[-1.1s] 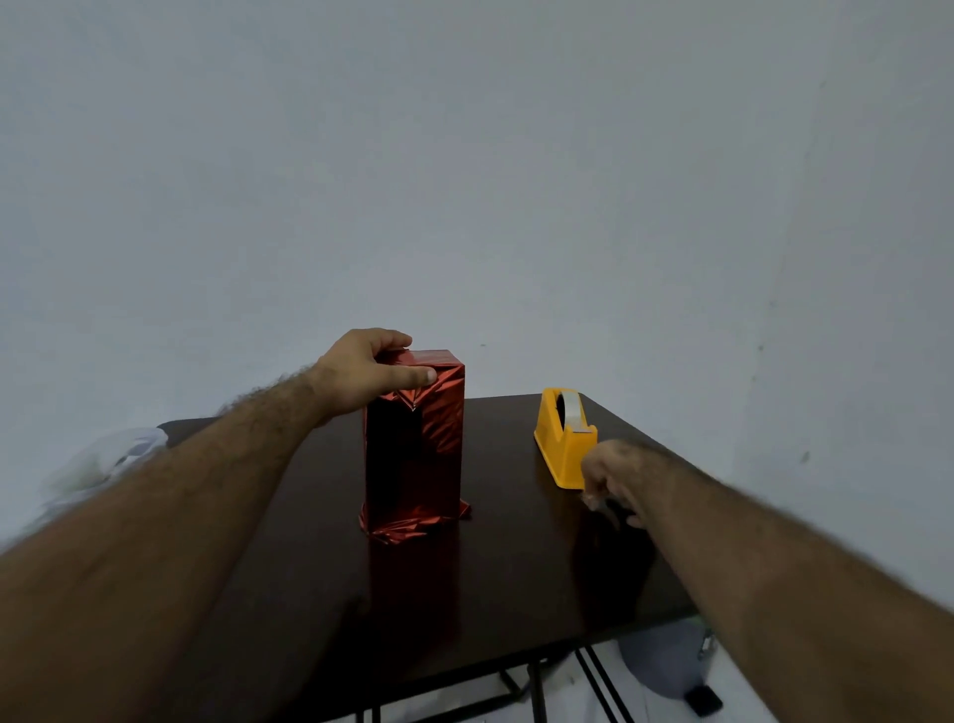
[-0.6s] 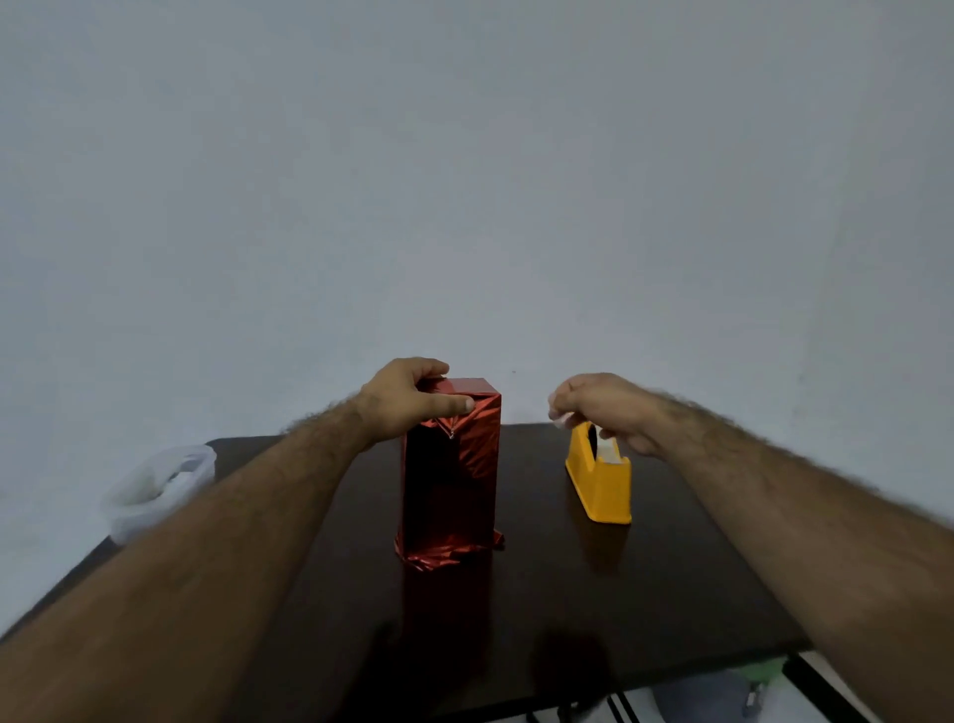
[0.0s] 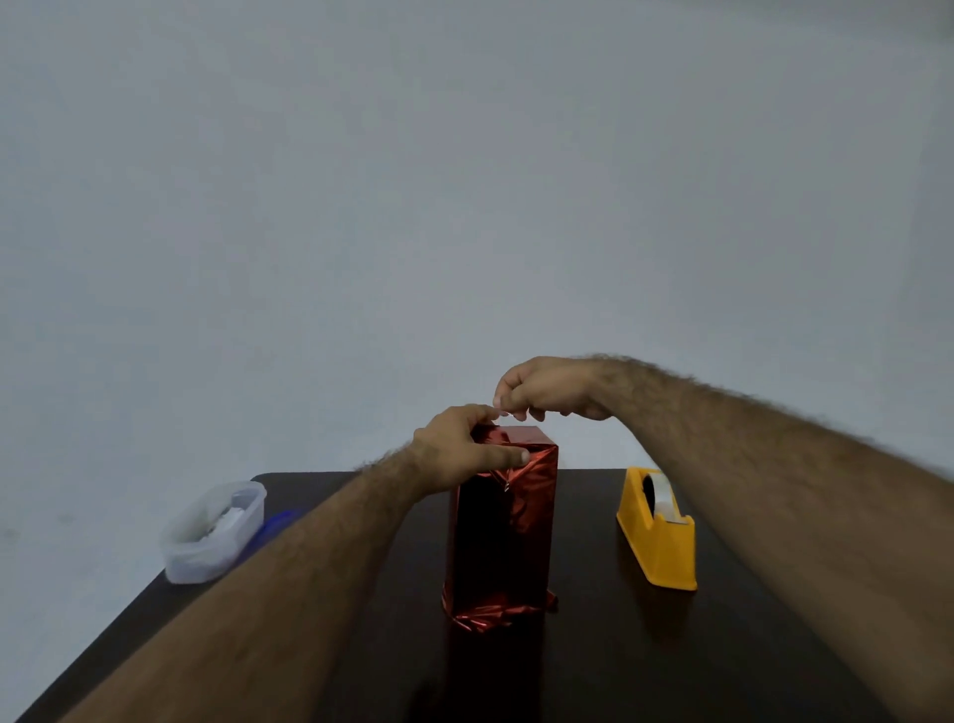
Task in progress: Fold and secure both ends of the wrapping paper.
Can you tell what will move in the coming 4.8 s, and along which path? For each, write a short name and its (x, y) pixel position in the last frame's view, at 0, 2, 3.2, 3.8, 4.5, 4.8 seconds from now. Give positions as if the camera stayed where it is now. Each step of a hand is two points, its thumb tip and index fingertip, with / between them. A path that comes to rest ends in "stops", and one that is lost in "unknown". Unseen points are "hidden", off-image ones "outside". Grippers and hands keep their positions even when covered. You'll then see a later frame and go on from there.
left hand: (532, 457)/(503, 429) (532, 456)/(454, 383) (517, 457)/(498, 400) (488, 423)/(485, 439) (542, 454)/(492, 421) (510, 459)/(459, 392)
right hand: (504, 406)/(500, 415) (501, 428)/(552, 423) (539, 403)/(527, 410) (525, 419)/(534, 428) (530, 436)/(531, 434) (556, 410)/(555, 391)

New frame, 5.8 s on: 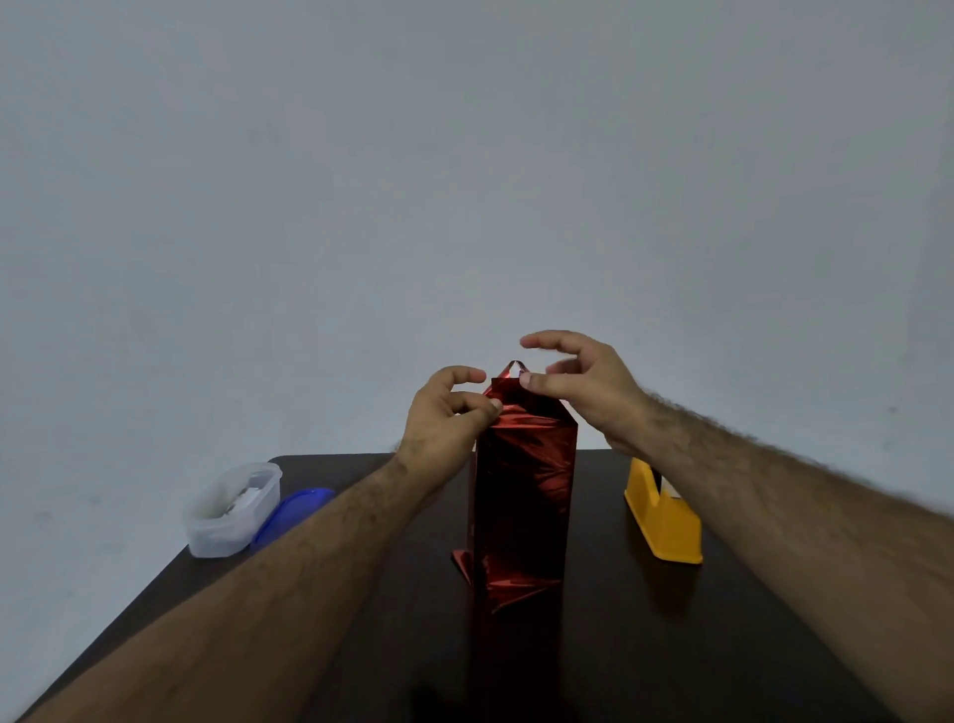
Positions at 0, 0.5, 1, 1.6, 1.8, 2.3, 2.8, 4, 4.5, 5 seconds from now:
left hand: (499, 405)/(487, 381) (504, 398)/(506, 362) (503, 406)/(505, 395) (489, 406)/(502, 418) (489, 409)/(500, 420) (492, 419)/(489, 397) (511, 415)/(491, 392) (533, 408)/(557, 410) (540, 387)/(554, 414) (528, 404)/(542, 425)
right hand: (522, 380)/(524, 346) (511, 406)/(492, 389) (518, 385)/(513, 389) (533, 384)/(533, 390) (523, 389)/(523, 390) (526, 411)/(526, 405) (527, 414)/(543, 393) (576, 417)/(563, 416) (571, 417)/(558, 415) (680, 447)/(684, 464)

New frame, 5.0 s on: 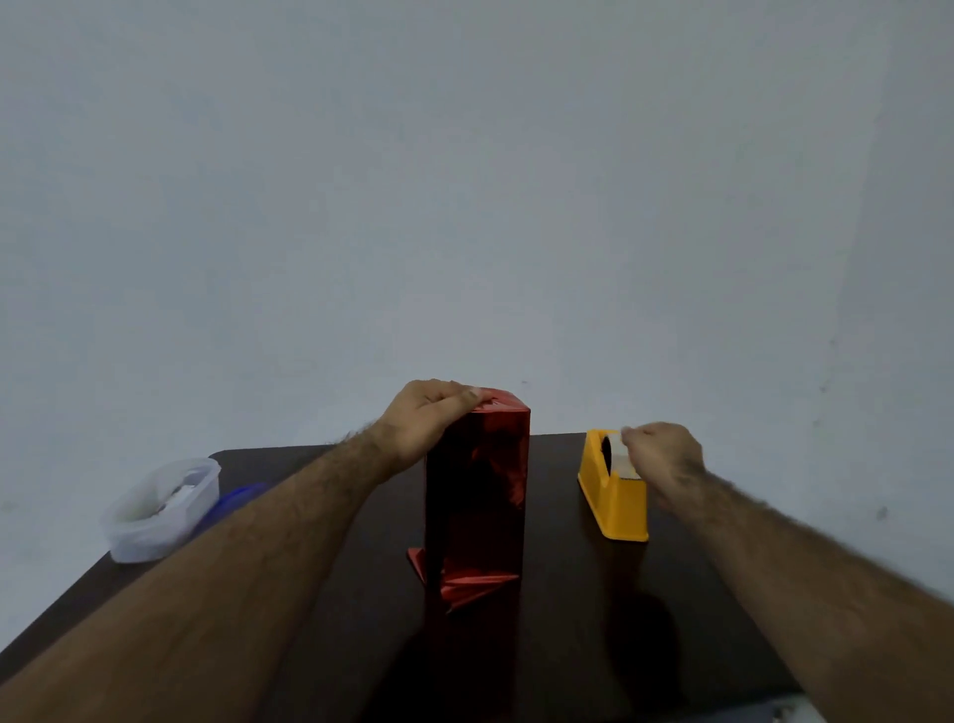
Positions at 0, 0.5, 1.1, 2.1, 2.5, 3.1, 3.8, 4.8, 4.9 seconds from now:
strip of clear tape: hidden hidden hidden hidden hidden (518, 372) (509, 397) stops
left hand: (475, 389)/(489, 410) (473, 393)/(490, 402) (497, 405)/(494, 398) (495, 408)/(495, 398) stops
right hand: (628, 430)/(632, 445) (623, 481)/(643, 472) (626, 493)/(639, 488) unknown

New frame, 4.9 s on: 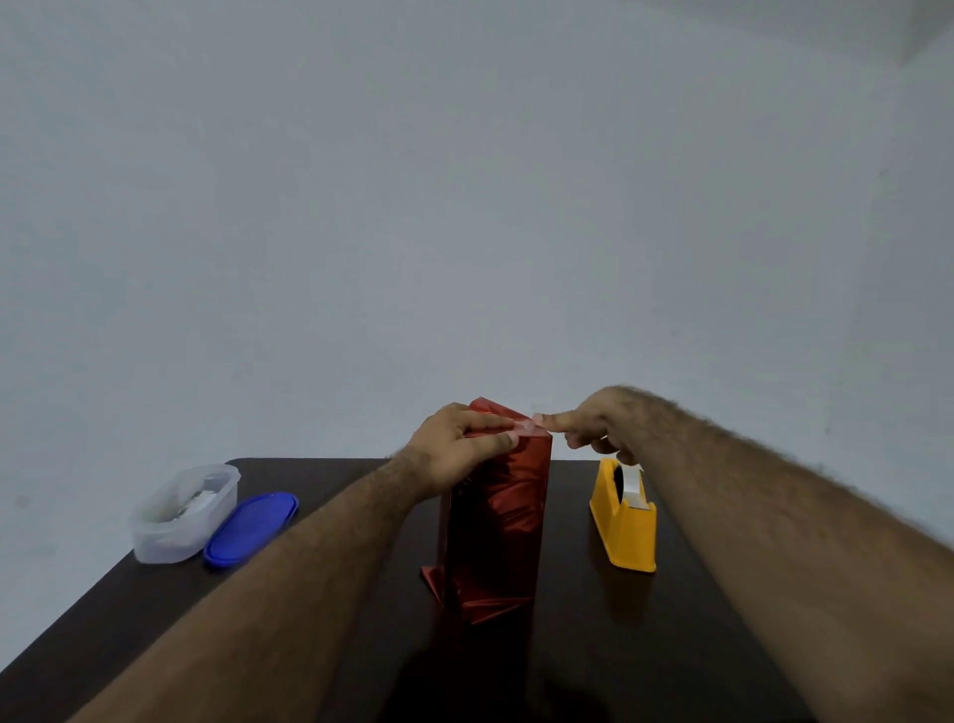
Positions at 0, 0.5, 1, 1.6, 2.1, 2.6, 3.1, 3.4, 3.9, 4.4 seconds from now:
box wrapped in shiny red paper: (495, 514) (495, 514) (492, 510) (493, 507) (489, 467) stops
left hand: (514, 435)/(519, 424) (512, 434)/(517, 424) (512, 431)/(516, 421) (524, 438)/(470, 349) (611, 507)/(612, 494) (619, 492)/(619, 504) (632, 496)/(636, 491) (632, 497)/(634, 496) (638, 528)/(629, 518) (652, 515)/(639, 514)
right hand: (537, 423)/(579, 452) (523, 428)/(520, 428) (515, 424)/(515, 431) (568, 418)/(554, 440) (605, 543)/(662, 507) (609, 526)/(643, 526) (612, 528)/(641, 536) (609, 529)/(638, 538) (624, 538)/(642, 551) (606, 561)/(632, 548)

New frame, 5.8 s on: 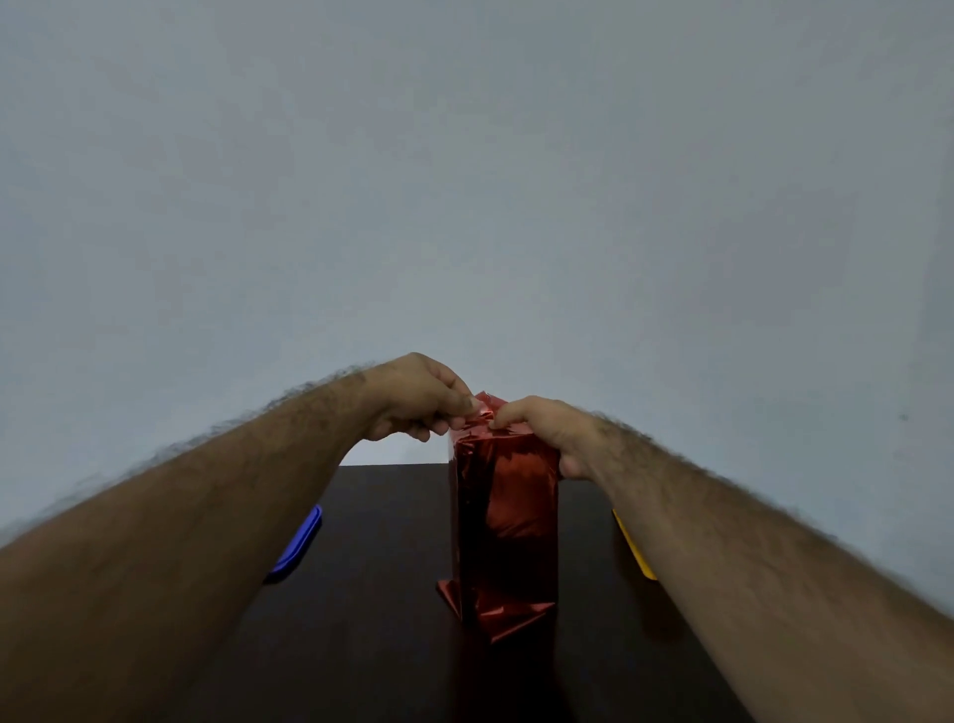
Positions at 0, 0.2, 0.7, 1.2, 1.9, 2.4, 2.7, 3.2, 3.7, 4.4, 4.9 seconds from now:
strip of clear tape: (480, 411) (487, 419) (497, 426) hidden hidden hidden hidden hidden hidden hidden hidden
left hand: (472, 411)/(465, 417) (482, 419)/(473, 424) (490, 428)/(482, 429) (496, 434)/(456, 425) (475, 436)/(470, 434) (475, 405)/(446, 386) (478, 425)/(450, 404) (465, 447)/(473, 385) (500, 413)/(487, 426) (501, 409)/(496, 418) (499, 407)/(503, 411)
right hand: (490, 434)/(487, 438) (498, 429)/(491, 438) (504, 431)/(493, 438) (493, 427)/(498, 437) (496, 424)/(499, 435) (551, 370)/(550, 390) (488, 425)/(517, 429) (506, 493)/(493, 426) (523, 418)/(534, 425) (537, 404)/(534, 416) (531, 412)/(539, 411)

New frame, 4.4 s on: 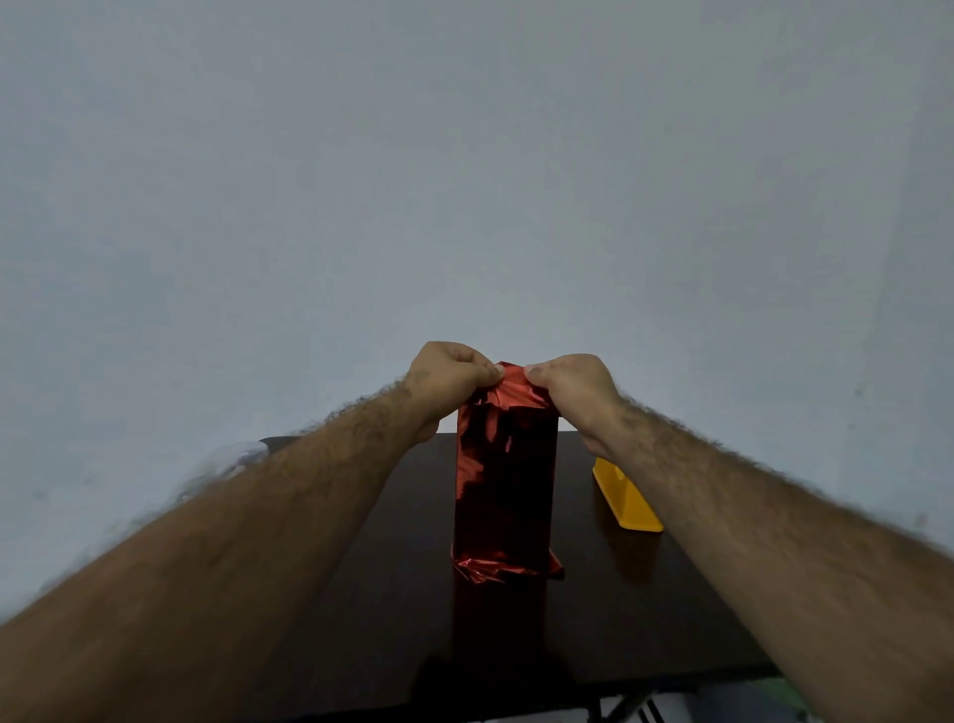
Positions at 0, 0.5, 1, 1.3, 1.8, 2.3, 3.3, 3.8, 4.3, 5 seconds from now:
box wrapped in shiny red paper: (505, 476) (509, 477) (510, 478) (511, 478) (507, 478) (518, 485) (532, 488) stops
left hand: (496, 375)/(493, 383) (496, 373)/(499, 377) (502, 373)/(503, 366) (500, 372)/(505, 371) (497, 379)/(507, 370) (518, 393)/(510, 368) (515, 397)/(530, 401) (532, 395)/(545, 397) (533, 387)/(543, 388) (539, 403)/(541, 393)
right hand: (529, 371)/(526, 382) (525, 377)/(532, 376) (529, 381)/(517, 393) (527, 377)/(519, 390) (520, 383)/(529, 392) (509, 397)/(523, 391) (552, 401)/(549, 395) (556, 374)/(556, 394) (558, 407)/(556, 397) (555, 399)/(551, 395)

